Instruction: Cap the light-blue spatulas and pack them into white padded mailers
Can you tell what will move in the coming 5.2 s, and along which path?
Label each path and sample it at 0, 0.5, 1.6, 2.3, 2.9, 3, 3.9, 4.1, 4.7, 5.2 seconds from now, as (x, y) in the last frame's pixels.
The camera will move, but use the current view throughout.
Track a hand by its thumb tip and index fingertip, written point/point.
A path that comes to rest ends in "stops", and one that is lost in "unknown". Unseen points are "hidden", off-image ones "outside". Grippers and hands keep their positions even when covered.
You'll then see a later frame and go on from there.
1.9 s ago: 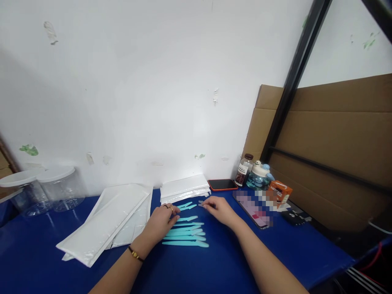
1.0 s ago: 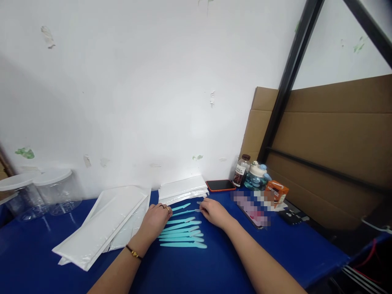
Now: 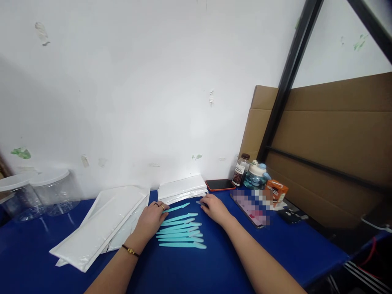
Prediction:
white padded mailer: (99, 229) (99, 229) (99, 229) (93, 231) (151, 231) (153, 229) (164, 223) (163, 222) (155, 224) (153, 228)
bunch of light-blue spatulas: (181, 233) (181, 233) (190, 201) (207, 204) (184, 173) (186, 171) (182, 181) (181, 191) (172, 188) hidden
left hand: (167, 212)/(169, 210) (169, 211)/(168, 217) (188, 215)/(190, 208) (132, 219)/(112, 195) (150, 231)/(170, 222) (151, 239)/(172, 226) (153, 253)/(177, 233) (151, 251)/(175, 233) (142, 245)/(174, 228) (142, 250)/(175, 231)
right hand: (204, 205)/(200, 203) (199, 208)/(195, 211) (199, 203)/(197, 193) (198, 202)/(196, 203) (175, 182)/(171, 177) (177, 180)/(172, 180) (170, 190)/(160, 183) (175, 182)/(165, 175) (177, 177)/(174, 178) (166, 189)/(165, 188)

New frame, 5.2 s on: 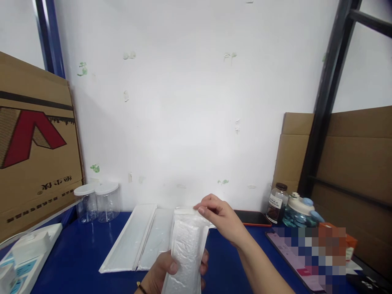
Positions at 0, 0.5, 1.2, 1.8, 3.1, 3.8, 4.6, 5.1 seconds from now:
white padded mailer: (187, 252) (181, 255) (202, 210) (206, 210) stops
white padded mailer: (130, 238) (130, 238) (130, 239) (138, 229) (206, 216) (159, 226) (146, 222) (138, 219)
left hand: (176, 273)/(205, 262) (192, 239)/(198, 249) (153, 221)/(142, 211) (144, 220)/(141, 209) (217, 210)/(196, 181) (148, 212)/(151, 207) unknown
right hand: (199, 212)/(196, 211) (204, 225)/(196, 218) (223, 205)/(225, 203) (212, 201)/(209, 194) (220, 227)/(215, 233) (235, 227)/(237, 239) (233, 232)/(235, 239) (259, 275)/(250, 259)

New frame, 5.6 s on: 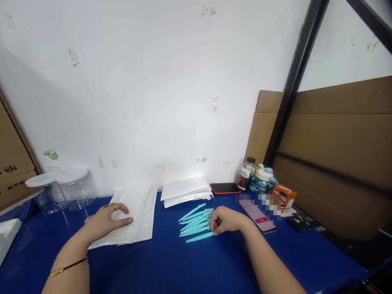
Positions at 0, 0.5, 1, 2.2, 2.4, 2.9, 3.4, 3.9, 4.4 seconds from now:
light-blue spatula: (201, 237) (198, 236) (187, 245) stops
left hand: (133, 218)/(130, 212) (194, 235)/(196, 216) (185, 215)/(184, 216) (183, 212)/(183, 211) (190, 219)/(188, 217) (183, 212)/(183, 215) (192, 226)/(190, 223) (181, 211)/(181, 215) (192, 223)/(190, 222)
right hand: (217, 236)/(214, 232) (210, 236)/(201, 212) (197, 213)/(199, 212) (207, 209)/(208, 208) (207, 217)/(208, 215) (206, 211)/(207, 211) (209, 228)/(209, 223) (207, 211)/(208, 210) (206, 227)/(206, 223)

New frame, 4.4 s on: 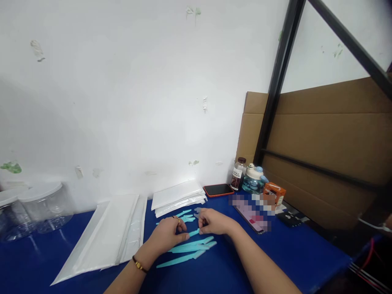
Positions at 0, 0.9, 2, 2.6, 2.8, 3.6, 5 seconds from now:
light-blue spatula: (181, 259) (181, 259) (181, 259) (181, 259) (181, 259) (190, 255) (191, 255)
left hand: (187, 233)/(185, 231) (183, 226)/(182, 224) (181, 233)/(181, 235) (190, 253)/(189, 245) (187, 244)/(185, 243) (183, 258)/(185, 257) (186, 260)/(186, 254)
right hand: (201, 236)/(202, 230) (208, 242)/(207, 235) (202, 234)/(202, 232) (213, 254)/(211, 245) (209, 245)/(208, 239) (207, 260)/(203, 247) unknown

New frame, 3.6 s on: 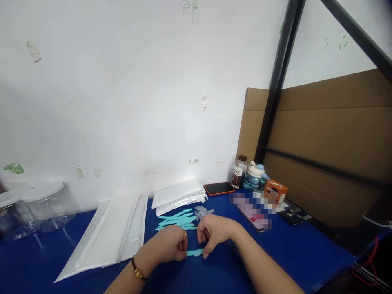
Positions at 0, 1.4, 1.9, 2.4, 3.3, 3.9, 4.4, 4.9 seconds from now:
light-blue spatula: (190, 253) (190, 254) (190, 254) (189, 252) (187, 239) (187, 240) (193, 249) (186, 252)
clear plastic cap: hidden hidden hidden hidden (204, 234) (202, 236) (202, 246) hidden
left hand: (183, 256)/(185, 255) (186, 259)/(186, 253) (186, 259)/(185, 251) (185, 255)/(183, 254) (182, 242)/(181, 243) (182, 242)/(180, 244) (189, 251)/(186, 249) (180, 235)/(178, 236)

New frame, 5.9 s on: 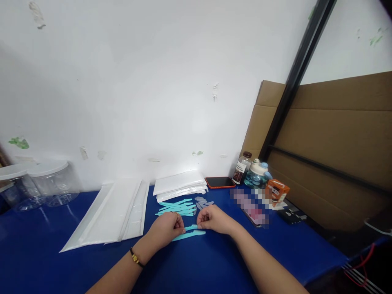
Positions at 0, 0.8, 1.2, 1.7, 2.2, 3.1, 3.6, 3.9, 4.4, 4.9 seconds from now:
light-blue spatula: hidden (182, 215) (186, 220) (186, 220) (185, 228) stops
light-blue spatula: hidden hidden hidden hidden (183, 215) (187, 221) (184, 223) stops
light-blue spatula: hidden hidden hidden hidden hidden hidden (182, 211) (185, 216) (185, 217) (186, 223)
left hand: (183, 230)/(181, 232) (174, 212)/(174, 216) (175, 222)/(174, 226) (176, 222)/(174, 225) (174, 215)/(174, 215) (179, 218)/(178, 216) (173, 210)/(173, 216) (174, 215)/(174, 221) (174, 216)/(174, 223) (175, 210)/(178, 206)
right hand: (198, 229)/(199, 228) (202, 208)/(203, 207) (204, 209)/(201, 208) (202, 220)/(201, 220) (195, 213)/(199, 211) (202, 210)/(197, 212) (207, 210)/(206, 211) (207, 215)/(207, 214) (208, 216)/(205, 216) (213, 200)/(209, 200)

